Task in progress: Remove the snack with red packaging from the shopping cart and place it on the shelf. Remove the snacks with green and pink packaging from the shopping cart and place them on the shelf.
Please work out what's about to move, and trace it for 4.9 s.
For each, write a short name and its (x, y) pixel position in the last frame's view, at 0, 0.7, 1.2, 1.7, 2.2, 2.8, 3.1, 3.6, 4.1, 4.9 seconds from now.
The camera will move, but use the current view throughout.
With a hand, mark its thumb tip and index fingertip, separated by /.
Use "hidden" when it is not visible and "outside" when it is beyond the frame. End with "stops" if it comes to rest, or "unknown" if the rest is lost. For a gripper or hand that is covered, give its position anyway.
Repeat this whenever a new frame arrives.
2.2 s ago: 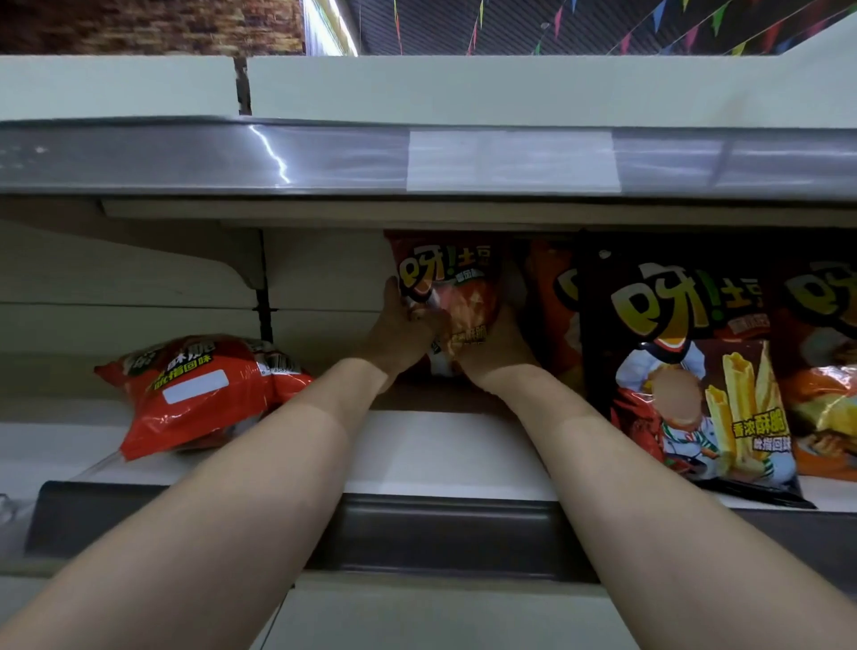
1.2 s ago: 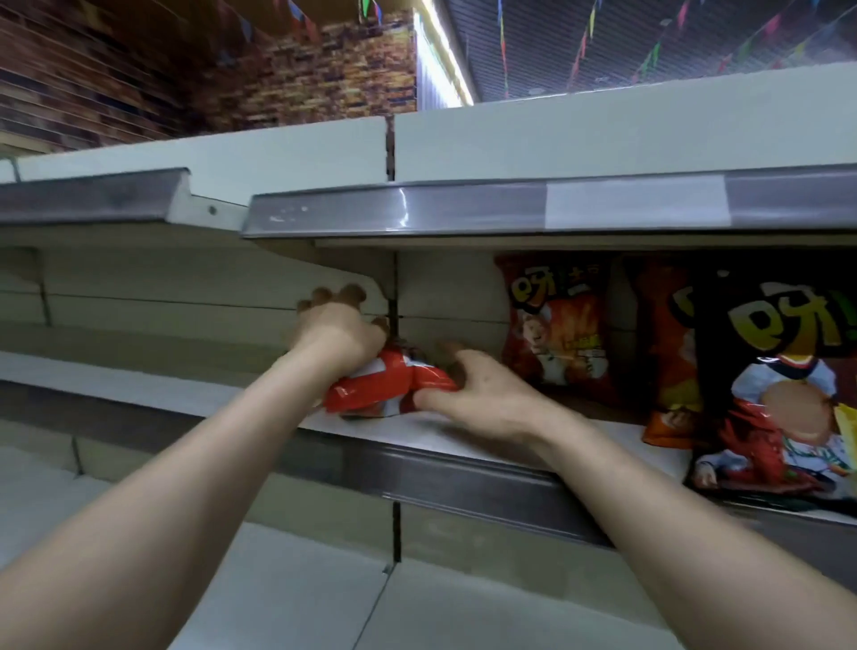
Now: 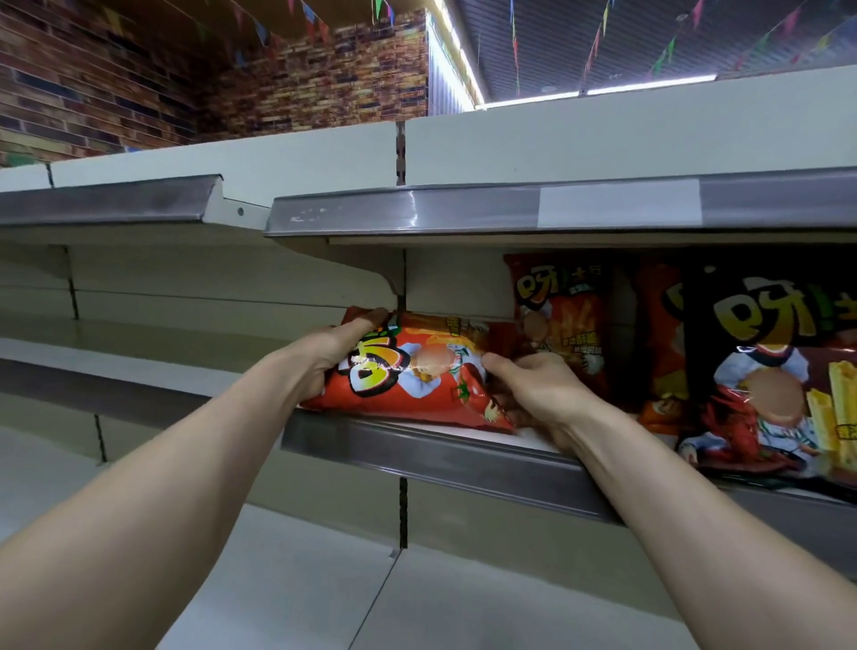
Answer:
red potato stick bag: (415, 371) (461, 333) (473, 317) (566, 353) (574, 344) (565, 341) (547, 425) stops
left hand: (391, 313)/(387, 355) (439, 298)/(461, 338) (459, 283)/(435, 300) (568, 293)/(539, 296) (554, 286)/(527, 288) (534, 288)/(502, 289) (452, 325)/(435, 317) (173, 603)/(153, 585) outside outside
right hand: (483, 353)/(480, 385) (493, 335)/(489, 345) (499, 357)/(500, 381) (565, 332)/(583, 351) (593, 327)/(637, 312) (572, 342)/(575, 323) (493, 387)/(490, 352) outside/(200, 607) outside outside

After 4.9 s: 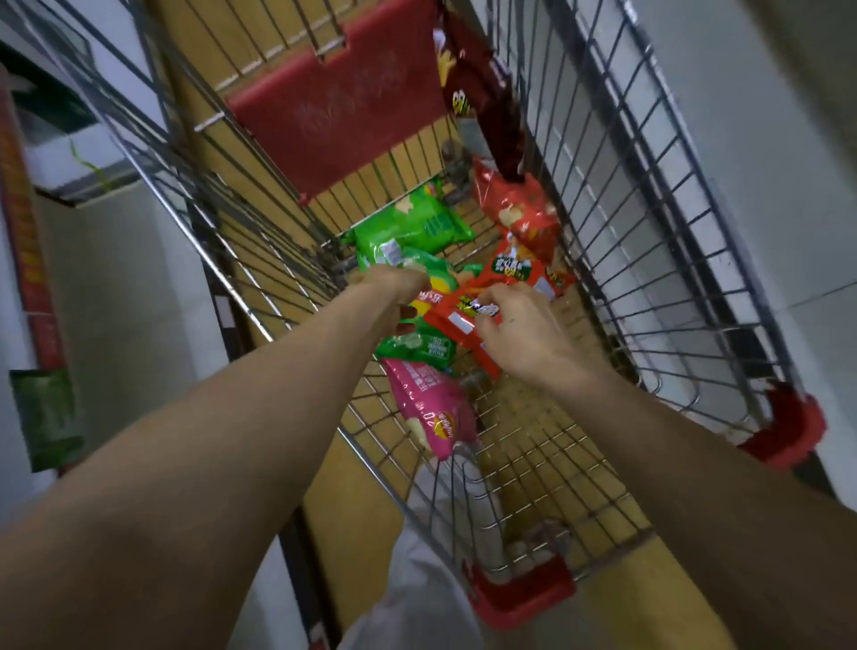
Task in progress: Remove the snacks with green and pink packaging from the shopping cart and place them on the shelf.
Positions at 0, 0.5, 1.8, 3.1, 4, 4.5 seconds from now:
large green Lay's bag: (420, 308) (425, 303) (412, 161) hidden hidden hidden
pink Lay's bag: (431, 405) (435, 396) (575, 263) hidden hidden hidden
left hand: (428, 287)/(416, 285) (434, 309)/(402, 308) (427, 190)/(416, 181) unknown
right hand: (477, 312)/(480, 300) (417, 402)/(428, 367) (569, 235)/(592, 200) unknown

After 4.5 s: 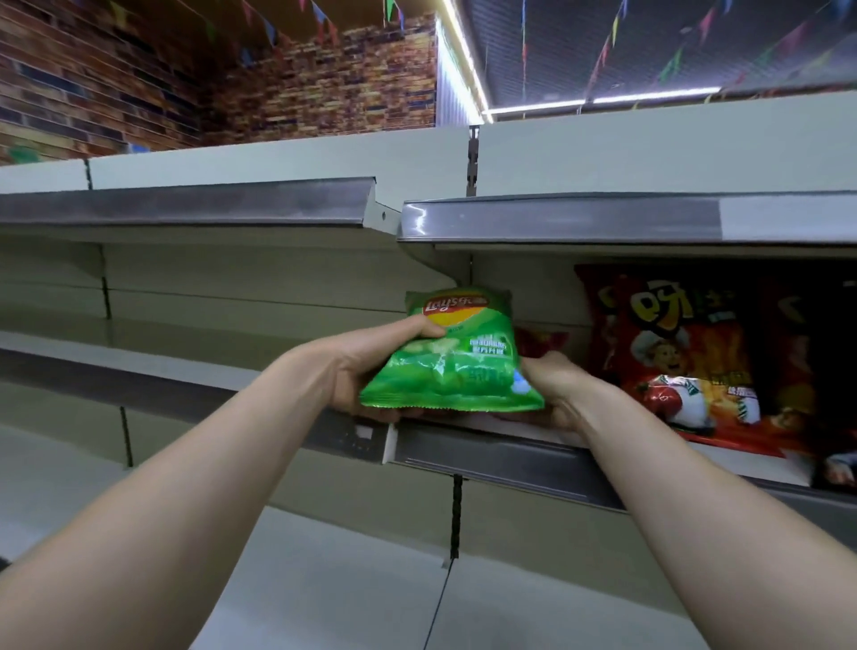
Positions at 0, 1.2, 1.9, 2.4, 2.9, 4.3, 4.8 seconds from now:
large green Lay's bag: (455, 355) (744, 365) (738, 372) (727, 372) (715, 373) stops
pink Lay's bag: (538, 351) (486, 371) (486, 371) (486, 371) (486, 371) (495, 374) (509, 325)
left hand: (448, 339)/(442, 376) (724, 337)/(659, 350) (722, 339)/(648, 317) (647, 255)/(633, 277) (623, 264)/(618, 283) (496, 356)/(441, 337) (503, 302)/(504, 337)
right hand: (483, 358)/(503, 381) (789, 333)/(774, 363) (764, 333)/(785, 321) (764, 276)/(747, 298) (721, 293)/(743, 284) (515, 349)/(528, 382) (503, 301)/(522, 330)

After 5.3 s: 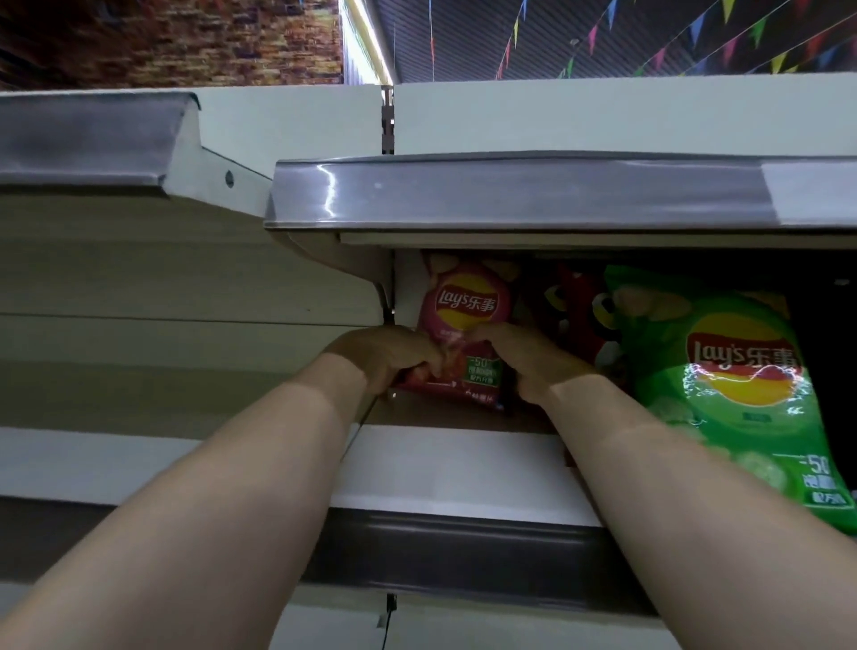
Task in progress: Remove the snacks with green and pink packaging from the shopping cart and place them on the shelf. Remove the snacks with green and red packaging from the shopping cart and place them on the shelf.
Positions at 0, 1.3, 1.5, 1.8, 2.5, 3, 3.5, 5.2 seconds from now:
left hand: (438, 370)/(436, 362) (474, 358)/(433, 296) (479, 343)/(431, 287) (450, 325)/(432, 293) (214, 452)/(215, 417) outside unknown
right hand: (456, 335)/(479, 324) (465, 352)/(509, 286) (480, 338)/(498, 284) (463, 338)/(470, 300) (274, 516)/(252, 463) outside unknown

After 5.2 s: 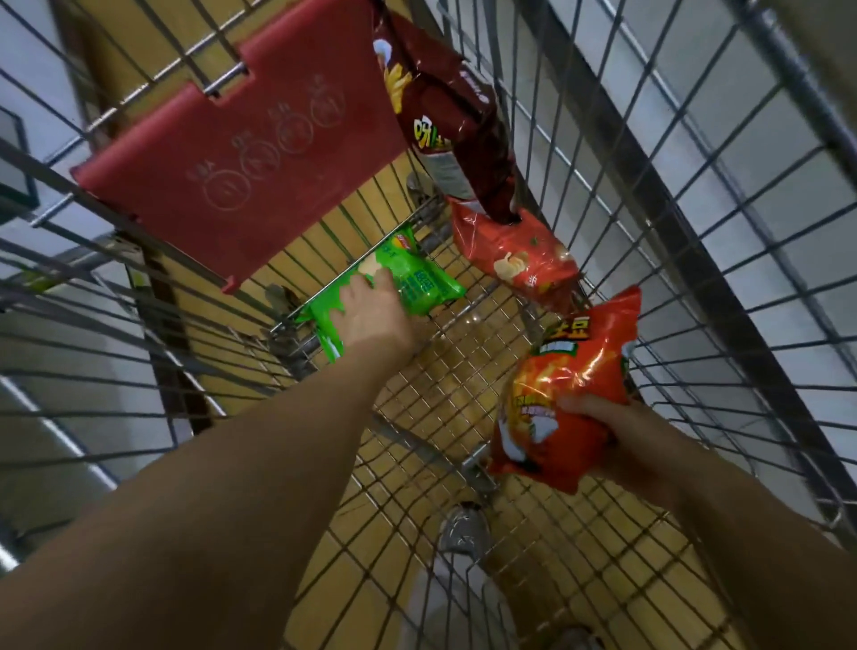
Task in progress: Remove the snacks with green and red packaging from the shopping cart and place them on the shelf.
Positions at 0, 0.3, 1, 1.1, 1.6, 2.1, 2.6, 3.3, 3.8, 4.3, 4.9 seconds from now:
small green Lay's bag: (384, 288) (392, 288) (442, 340) (439, 342) (433, 347) hidden hidden hidden hidden hidden hidden
red potato stick bag: hidden (573, 433) (566, 439) (558, 439) (622, 459) hidden hidden hidden hidden hidden hidden
left hand: (420, 318)/(383, 275) (396, 327)/(366, 257) (481, 297)/(428, 323) (478, 311)/(424, 331) (475, 313)/(431, 303) unknown

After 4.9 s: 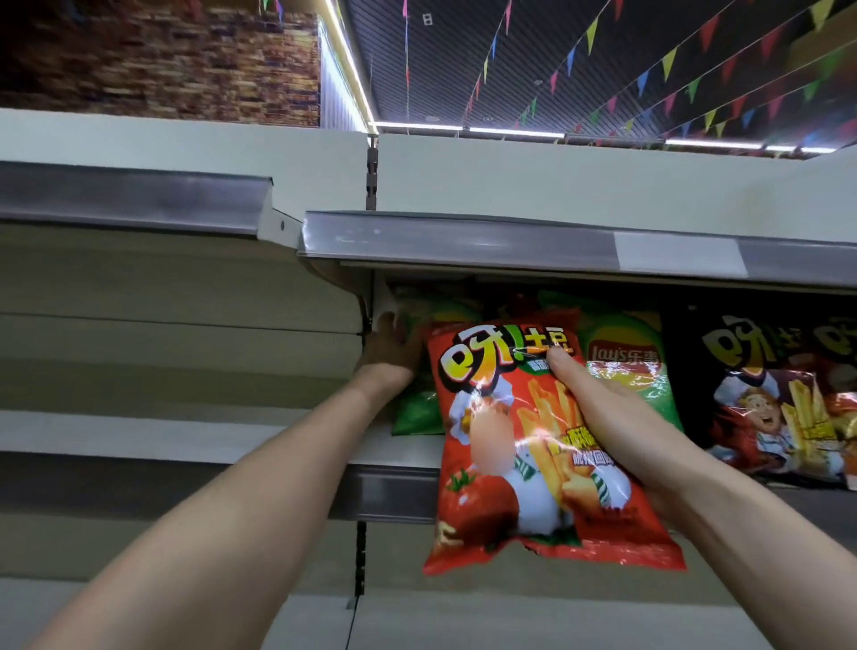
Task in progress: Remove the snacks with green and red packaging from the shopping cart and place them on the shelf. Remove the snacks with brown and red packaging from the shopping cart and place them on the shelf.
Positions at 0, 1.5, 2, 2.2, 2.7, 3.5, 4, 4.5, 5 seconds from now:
large green Lay's bag: (625, 369) (625, 369) (613, 388) (616, 390) (652, 405) hidden hidden hidden hidden
red potato stick bag: (533, 442) (482, 379) (479, 384) (481, 382) (496, 389) hidden hidden hidden hidden
left hand: (423, 322)/(407, 329) (476, 340)/(445, 330) (512, 364)/(479, 342) (512, 366)/(479, 335) (385, 450)/(365, 423) outside outside outside outside
right hand: (548, 347)/(522, 398) (537, 356)/(523, 332) (570, 381)/(590, 406) (561, 363)/(582, 363) (429, 502)/(419, 471) outside outside outside unknown

